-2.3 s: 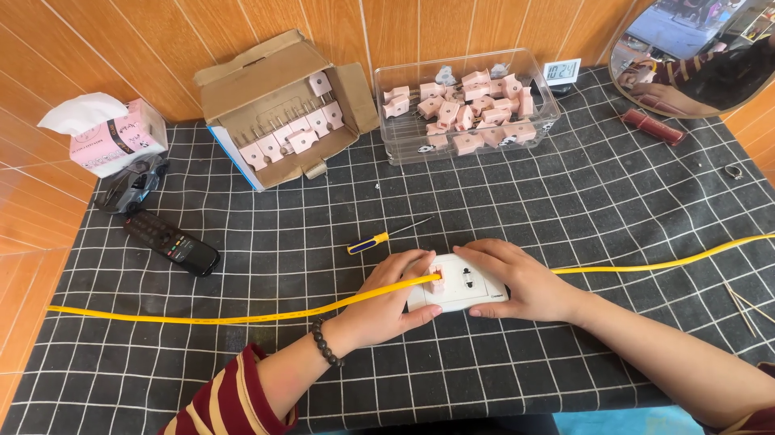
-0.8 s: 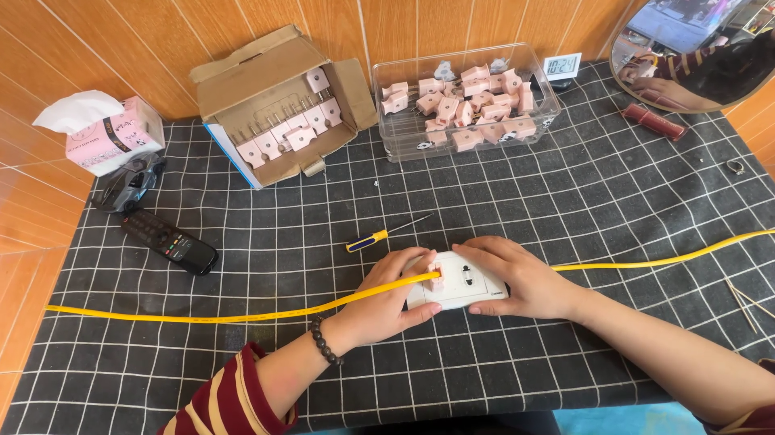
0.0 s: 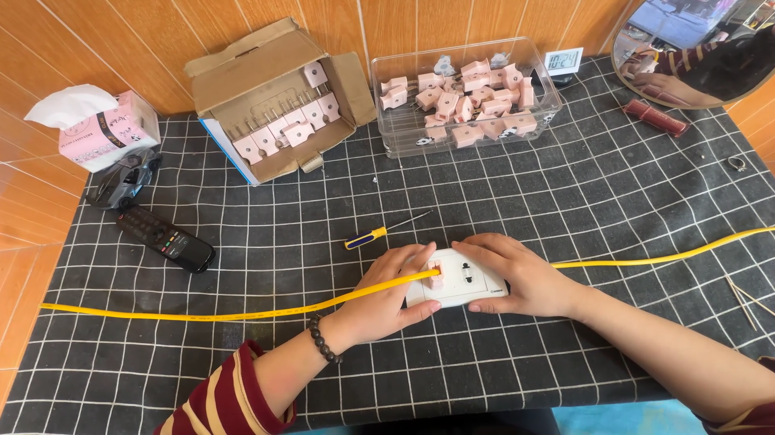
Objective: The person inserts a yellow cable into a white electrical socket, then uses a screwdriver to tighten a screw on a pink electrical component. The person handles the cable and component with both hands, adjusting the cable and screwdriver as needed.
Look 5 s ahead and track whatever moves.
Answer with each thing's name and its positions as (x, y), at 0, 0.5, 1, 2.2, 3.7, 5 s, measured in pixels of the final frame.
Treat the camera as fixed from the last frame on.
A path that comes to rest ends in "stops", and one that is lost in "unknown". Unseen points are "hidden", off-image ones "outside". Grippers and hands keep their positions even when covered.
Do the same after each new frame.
pink plug with yellow cable: (435, 273) (435, 273) (435, 273) (435, 273) (436, 272) (466, 272)

